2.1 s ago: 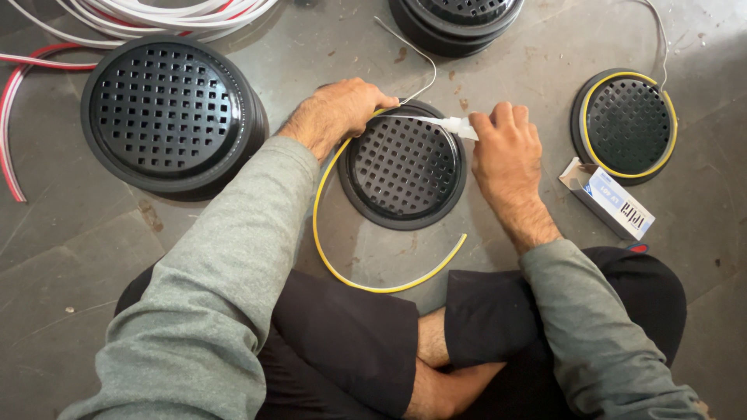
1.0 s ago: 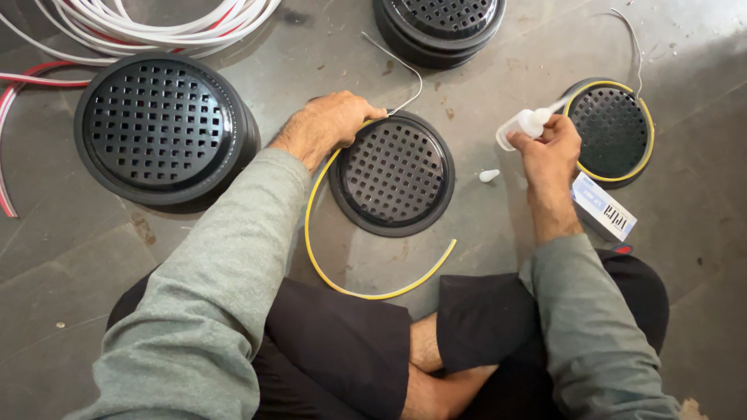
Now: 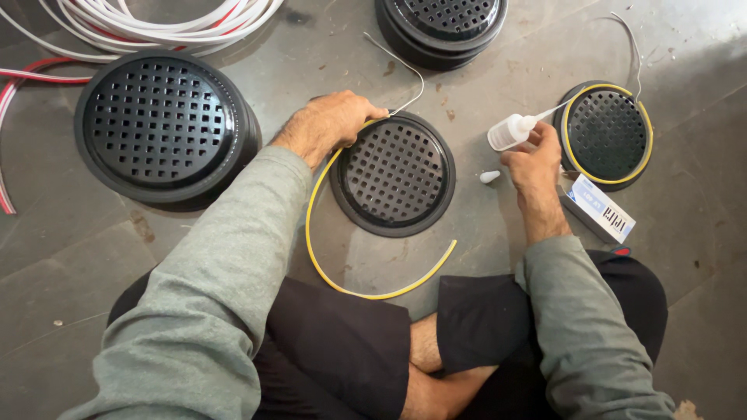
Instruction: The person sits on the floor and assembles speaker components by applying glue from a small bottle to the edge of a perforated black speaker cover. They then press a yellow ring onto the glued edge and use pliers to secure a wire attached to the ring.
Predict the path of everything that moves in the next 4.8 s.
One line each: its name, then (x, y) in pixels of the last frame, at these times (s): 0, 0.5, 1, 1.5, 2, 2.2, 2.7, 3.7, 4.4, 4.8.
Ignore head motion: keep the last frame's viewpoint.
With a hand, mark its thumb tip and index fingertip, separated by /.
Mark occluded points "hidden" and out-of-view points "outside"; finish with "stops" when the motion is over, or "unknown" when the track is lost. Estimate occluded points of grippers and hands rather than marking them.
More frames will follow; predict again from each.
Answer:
black perforated speaker cover: (393, 174) (393, 174) (393, 174) (393, 174) (390, 175) (389, 175) (387, 174) (373, 167) (375, 165) (385, 165)
yellow strip with white wire: (317, 268) (317, 267) (313, 270) (311, 266) (321, 263) (330, 264) (334, 261) (307, 186) (323, 185) (333, 182)
left hand: (348, 138)/(390, 117) (376, 131)/(383, 127) (365, 133)/(384, 120) (346, 143)/(368, 117) (330, 159)/(321, 170) (334, 166)/(328, 176) (333, 174)/(326, 183) (324, 134)/(318, 136) (331, 119)/(338, 114) (331, 126)/(342, 110)
right hand: (503, 158)/(530, 124) (574, 142)/(615, 119) (532, 136)/(552, 120) (449, 163)/(451, 148) (425, 167)/(438, 143) (423, 167)/(438, 142) (423, 161)/(440, 143) (376, 235)/(383, 215) (382, 225)/(386, 220) (424, 211)/(420, 204)

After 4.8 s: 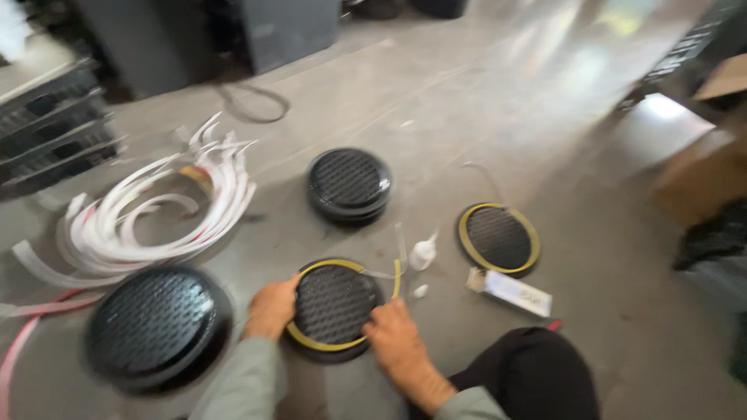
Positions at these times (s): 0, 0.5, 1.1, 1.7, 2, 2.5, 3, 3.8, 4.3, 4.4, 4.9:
small white glue bottle: (423, 253) (423, 253) (423, 253) (423, 253) (423, 253) (423, 253) (423, 253) (421, 252) (407, 272) (405, 273) (395, 270)
yellow strip with white wire: (296, 335) (300, 342) (300, 342) (310, 344) (313, 347) (314, 353) stops
left hand: (290, 288)/(297, 274) (291, 291)/(300, 273) (281, 288)/(284, 285) (308, 290)/(312, 280) (313, 283)/(323, 279) (313, 284)/(329, 279) (314, 287)/(332, 275) (307, 296)/(327, 275) stops
right hand: (373, 337)/(369, 332) (374, 346)/(366, 339) (378, 315)/(382, 296) (386, 323)/(395, 311) (389, 309)/(397, 296) (429, 275)/(428, 271) (441, 266)/(459, 249) (415, 264)/(420, 238) (410, 281)/(408, 263) (409, 282)/(406, 263) (404, 282)/(397, 262)

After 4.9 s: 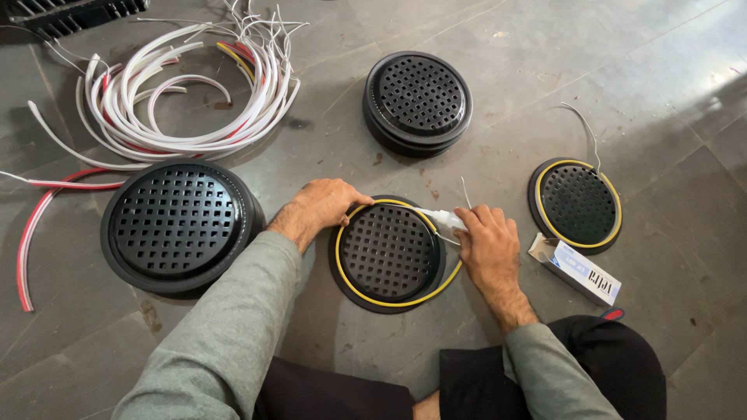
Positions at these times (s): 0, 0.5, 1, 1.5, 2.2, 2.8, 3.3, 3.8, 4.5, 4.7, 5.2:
small white glue bottle: (453, 219) (453, 220) (468, 229) (468, 234) (444, 226) (435, 225) (427, 227) (424, 225) (415, 239) (414, 237) (454, 227)
left hand: (344, 223)/(372, 203) (345, 223)/(372, 203) (343, 220)/(371, 203) (345, 222)/(370, 203) (346, 221)/(362, 197) (345, 224)/(332, 213) (345, 224)/(332, 214) (344, 225)/(330, 215) (335, 236)/(332, 220) (335, 237)/(332, 220) (335, 234)/(329, 228)
right hand: (458, 234)/(457, 210) (458, 233)/(457, 211) (472, 244)/(471, 220) (472, 248)/(472, 224) (447, 236)/(445, 215) (438, 235)/(436, 215) (433, 240)/(429, 217) (431, 238)/(427, 216) (423, 250)/(415, 228) (423, 249)/(415, 227) (454, 238)/(458, 217)

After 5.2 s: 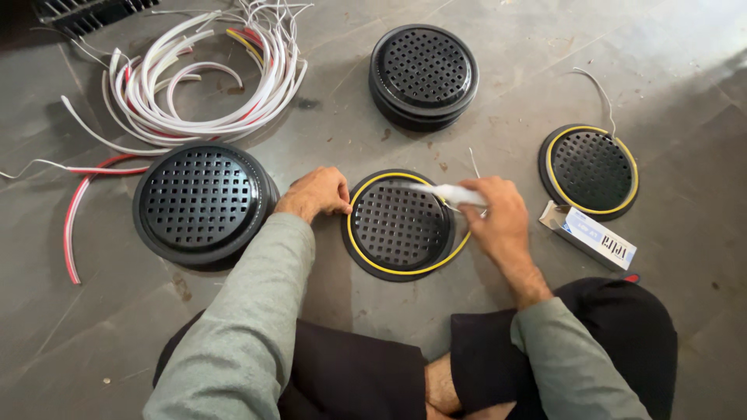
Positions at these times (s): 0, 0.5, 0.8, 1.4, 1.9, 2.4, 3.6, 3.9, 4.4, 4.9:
small white glue bottle: (462, 196) (523, 172) stops
black perforated speaker cover: (398, 224) (398, 224) (398, 224) (396, 222) (377, 200) (382, 201) (394, 217) stops
yellow strip with white wire: (360, 253) (358, 249) (357, 249) (348, 235) (333, 168) (338, 172) (364, 174) stops
left hand: (348, 211)/(342, 205) (347, 217)/(344, 217) (345, 224)/(338, 231) (337, 226)/(340, 238) (321, 175)/(319, 166) (323, 184)/(317, 174) (348, 194)/(361, 181) (347, 194)/(362, 182) (347, 223)/(359, 181) (349, 216)/(357, 180)
right hand: (463, 208)/(466, 186) (510, 165)/(536, 159) (508, 177)/(539, 166) (450, 196)/(442, 180) (441, 218)/(432, 199) (444, 214)/(443, 186) (357, 296)/(362, 279) (363, 284)/(361, 275) (381, 268)/(382, 261) (404, 248)/(405, 240)

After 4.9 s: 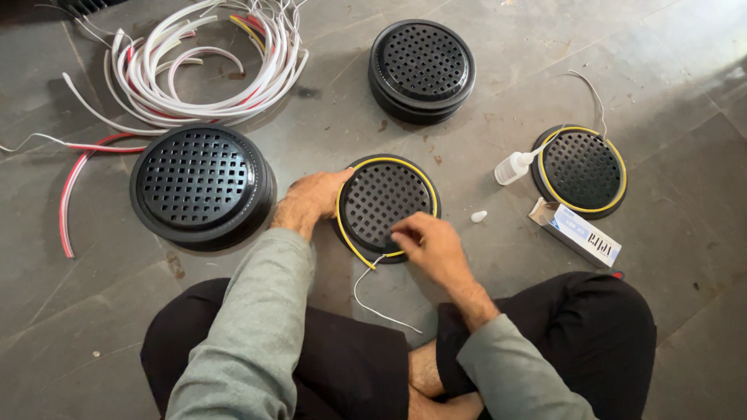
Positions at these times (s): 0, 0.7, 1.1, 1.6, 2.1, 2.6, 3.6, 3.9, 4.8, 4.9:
small white glue bottle: (512, 167) (512, 167) (512, 167) (513, 169) (478, 160) (434, 173) (413, 162) (415, 158) (437, 157) (431, 160)
left hand: (344, 206)/(353, 171) (340, 186)/(356, 171) (349, 194)/(355, 173) (338, 203)/(354, 173) (341, 192)/(346, 190) (337, 193)/(340, 190) (337, 195)/(343, 188) (336, 196)/(342, 188) (334, 204)/(341, 187) (334, 204)/(340, 187)
right hand: (396, 238)/(397, 230) (376, 249)/(377, 241) (536, 176)/(552, 169) (502, 169)/(521, 160) (468, 170)/(478, 147) (439, 187)/(435, 165) (425, 170)/(416, 155) (427, 166)/(421, 152) (447, 170)/(439, 149) (442, 173)/(434, 152)

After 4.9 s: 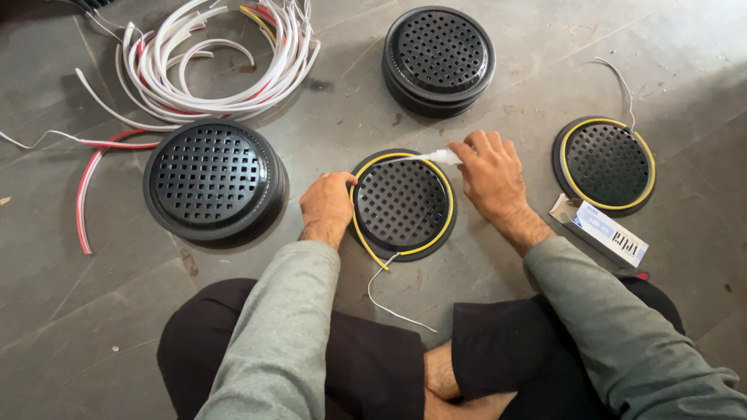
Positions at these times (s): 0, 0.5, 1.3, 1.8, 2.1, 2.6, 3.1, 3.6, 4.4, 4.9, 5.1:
small white glue bottle: (448, 155) (426, 171) (416, 166) (489, 159) (506, 154) stops
black perforated speaker cover: (402, 204) (402, 204) (402, 204) (402, 204) (402, 204) (402, 204) (399, 203) (400, 202) (407, 222) stops
yellow strip with white wire: (375, 160) (374, 161) (376, 161) (376, 160) (376, 159) (377, 158) (380, 156) (400, 151) (440, 187) stops
left hand: (347, 199)/(353, 182) (347, 201)/(353, 182) (346, 194)/(354, 183) (347, 193)/(353, 182) (346, 201)/(351, 182) (346, 203)/(351, 181) (340, 197)/(334, 187) (332, 178)/(321, 166) (358, 205)/(353, 199) (363, 204)/(349, 188) (361, 204)/(350, 190)
right hand: (459, 168)/(451, 147) (441, 176)/(428, 161) (433, 171)/(419, 153) (482, 168)/(496, 148) (498, 159)/(516, 145) (498, 178)/(535, 146) (446, 215)/(459, 190) (437, 225)/(461, 200) (420, 264)/(429, 247) (383, 295)/(382, 272) (382, 296)/(381, 273)

